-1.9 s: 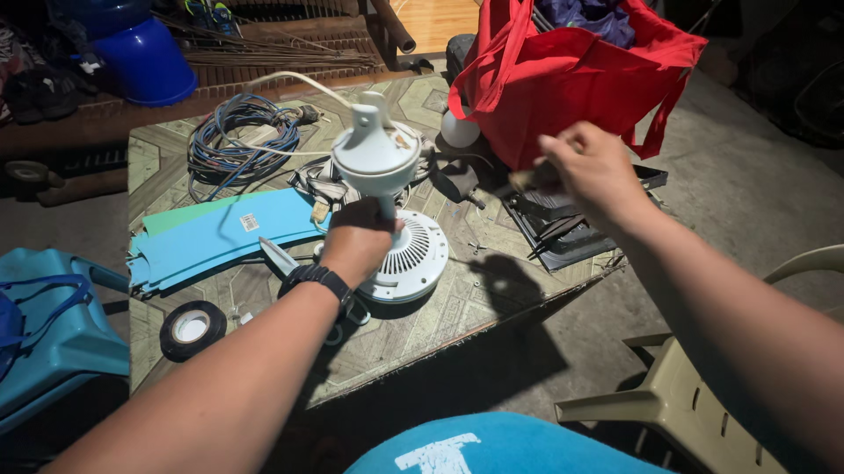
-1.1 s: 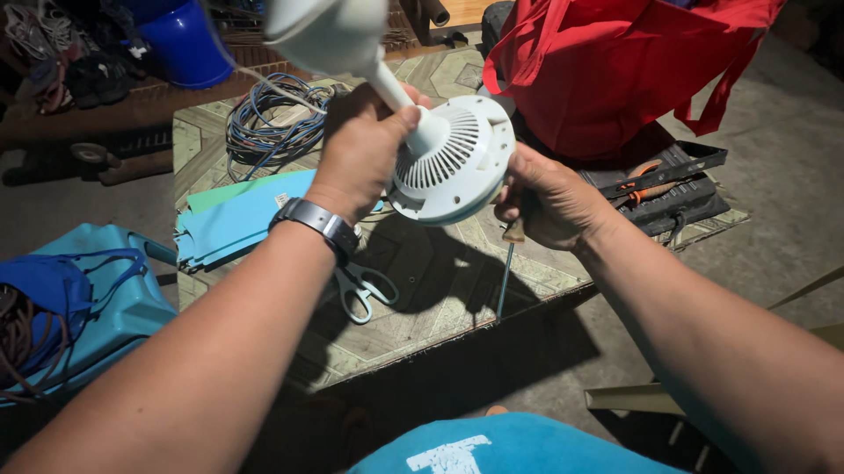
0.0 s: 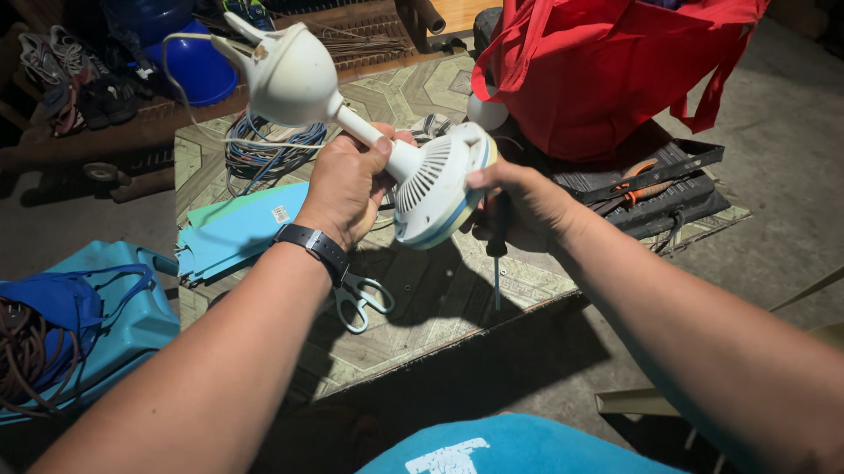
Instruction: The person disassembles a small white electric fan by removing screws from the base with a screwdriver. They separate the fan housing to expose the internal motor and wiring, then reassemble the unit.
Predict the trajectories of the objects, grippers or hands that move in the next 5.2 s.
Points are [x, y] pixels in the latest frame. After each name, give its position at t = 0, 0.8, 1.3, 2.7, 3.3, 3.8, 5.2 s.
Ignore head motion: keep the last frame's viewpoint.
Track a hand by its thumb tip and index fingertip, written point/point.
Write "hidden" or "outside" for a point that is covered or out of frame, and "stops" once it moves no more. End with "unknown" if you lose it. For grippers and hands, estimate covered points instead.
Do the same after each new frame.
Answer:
small white electric fan: [382, 145] [411, 190] [402, 197] [399, 180] [402, 189] [404, 192] [410, 196]
screwdriver with black and orange handle: [496, 245] [517, 294] [509, 297] [498, 280] [499, 287] [507, 297] [516, 286]
left hand: [387, 138]/[394, 130] [423, 197]/[423, 188] [446, 274]/[395, 202] [438, 254]/[397, 193] [443, 276]/[406, 196] [442, 275]/[407, 205] [445, 282]/[412, 205]
right hand: [475, 177]/[451, 170] [469, 239]/[469, 245] [469, 237]/[466, 240] [464, 228]/[459, 232] [468, 238]/[466, 249] [471, 250]/[468, 255] [466, 243]/[460, 214]

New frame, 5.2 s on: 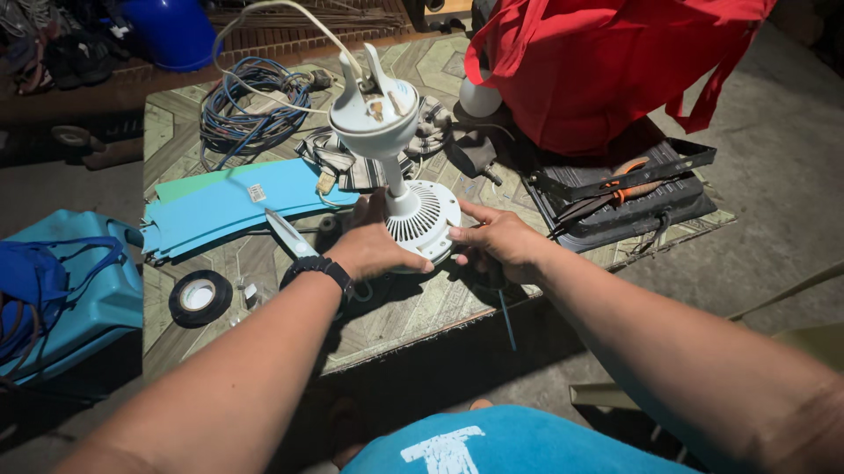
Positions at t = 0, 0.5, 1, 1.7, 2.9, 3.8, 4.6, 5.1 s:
small white electric fan: [396, 182] [419, 187] [409, 188] [414, 181] stops
screwdriver with black and orange handle: [498, 282] [533, 227] [527, 214] [476, 233] [439, 223] [457, 206] [457, 217] [462, 208]
left hand: [426, 273]/[397, 191] [412, 209]/[419, 186] [423, 206]/[406, 182] [423, 194]/[419, 187] [429, 194]/[426, 190] [426, 192]/[419, 192] stops
right hand: [450, 234]/[447, 204] [522, 176]/[519, 165] [557, 160]/[561, 168] [487, 218]/[495, 209] [432, 210]/[450, 187] [442, 201]/[467, 173] [449, 214]/[450, 167] [445, 206]/[456, 165]

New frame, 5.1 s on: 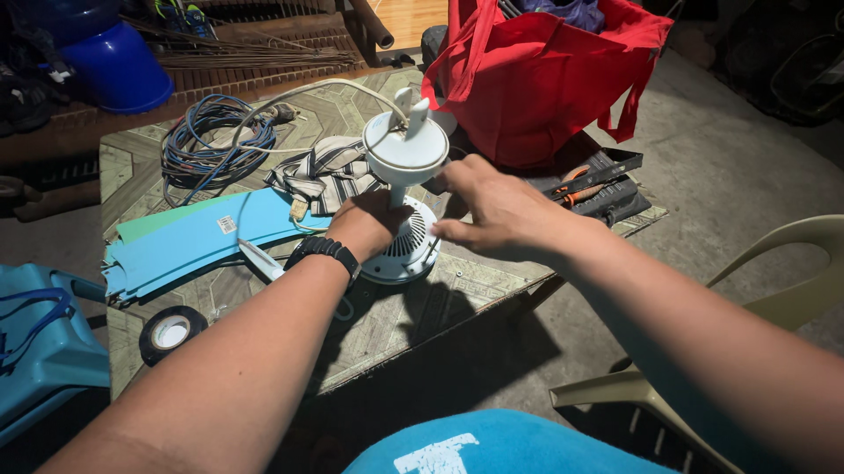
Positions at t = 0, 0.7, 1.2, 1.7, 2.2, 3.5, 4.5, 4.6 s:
small white electric fan: [397, 199] [396, 200] [398, 200] [397, 199] [397, 200] [385, 197] [374, 178] [374, 180]
screwdriver with black and orange handle: [450, 220] [453, 227] [455, 226] [458, 225] [461, 227] [522, 262] [518, 269] [518, 269]
left hand: [409, 208]/[398, 210] [411, 210]/[398, 212] [411, 211]/[399, 212] [410, 211]/[399, 210] [409, 210]/[397, 211] [399, 206]/[382, 212] [393, 187]/[379, 191] [392, 188]/[381, 194]
right hand: [435, 219]/[440, 182] [450, 212]/[453, 181] [447, 218]/[442, 179] [448, 220]/[454, 175] [466, 227]/[458, 192] [540, 254]/[543, 256] [420, 270]/[419, 242] [418, 273]/[415, 242]

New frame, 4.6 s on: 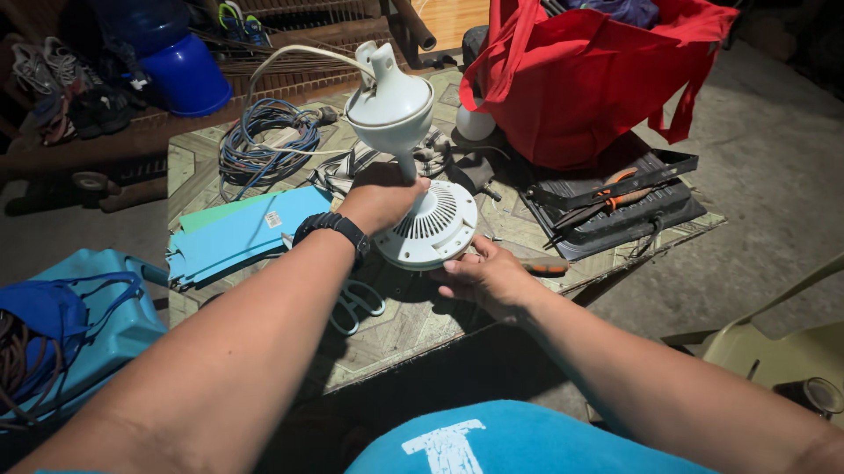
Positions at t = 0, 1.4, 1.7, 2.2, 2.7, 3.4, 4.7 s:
small white electric fan: [409, 174] [417, 194] [417, 204] [422, 215] [418, 207] stops
screwdriver with black and orange handle: [534, 265] [534, 265] [529, 261] [522, 256] [557, 250] [509, 181] [464, 178]
left hand: [426, 181]/[416, 187] [430, 210]/[425, 197] [429, 217]/[430, 205] [429, 224]/[437, 211] [430, 211]/[428, 209] [429, 222]/[426, 211] [431, 223]/[428, 213]
right hand: [448, 265]/[447, 235] [477, 216]/[446, 220] [478, 214]/[457, 225] [537, 268]/[533, 245] [576, 268]/[566, 249] [521, 179]/[541, 155] [465, 190]/[479, 159]

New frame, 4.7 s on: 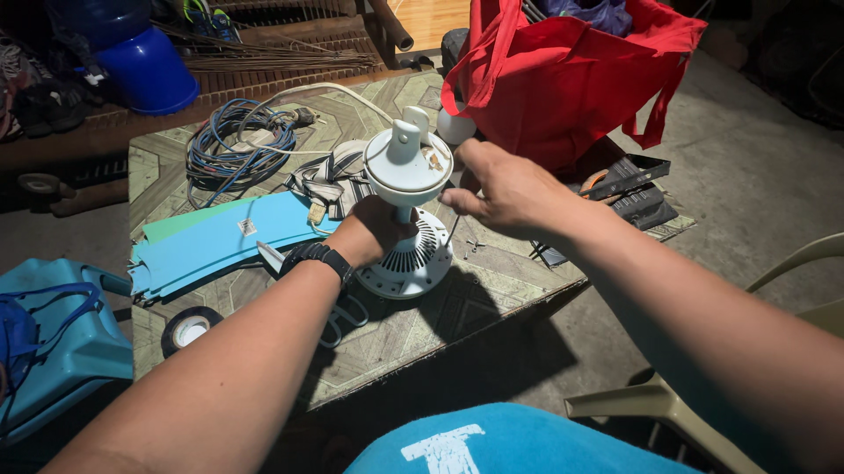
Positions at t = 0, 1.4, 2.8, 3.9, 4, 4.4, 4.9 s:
screwdriver with black and orange handle: [464, 198] [479, 201] [476, 201] [469, 197] [469, 201] [472, 203] [525, 207]
right hand: [451, 200]/[464, 168] [471, 182]/[496, 165] [471, 183]/[476, 158] [455, 190]/[463, 155] [460, 179]/[476, 163] [479, 192]/[473, 170] [542, 194]/[545, 196]

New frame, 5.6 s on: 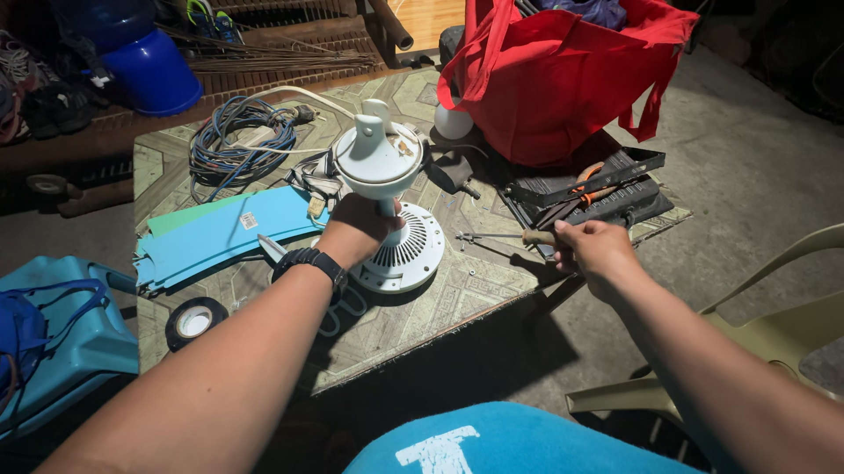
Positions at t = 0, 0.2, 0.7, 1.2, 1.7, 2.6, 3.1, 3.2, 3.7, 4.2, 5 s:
small white electric fan: [388, 208] [387, 208] [383, 206] [380, 221] [386, 233] [394, 182] [398, 190] [398, 192] [395, 183] [390, 176] [402, 165]
screwdriver with black and orange handle: [535, 237] [539, 238] [521, 245] [515, 253] stops
left hand: [402, 222]/[396, 213] [402, 223]/[394, 214] [397, 215]/[392, 214] [390, 231]/[399, 216] [403, 244]/[405, 223] [412, 194]/[412, 177] [412, 202]/[424, 190] [411, 206]/[423, 186] [403, 198]/[413, 188] [409, 193]/[404, 184] [425, 186]/[402, 172]
right hand: [560, 221]/[561, 235] [565, 225]/[565, 240] [535, 248]/[545, 245] [472, 245]/[466, 248] [441, 266]/[437, 269] [501, 203]/[418, 208] [482, 204]/[415, 193] [477, 203]/[412, 188] [471, 203]/[410, 194] [448, 200]/[393, 211] [474, 214]/[409, 215]

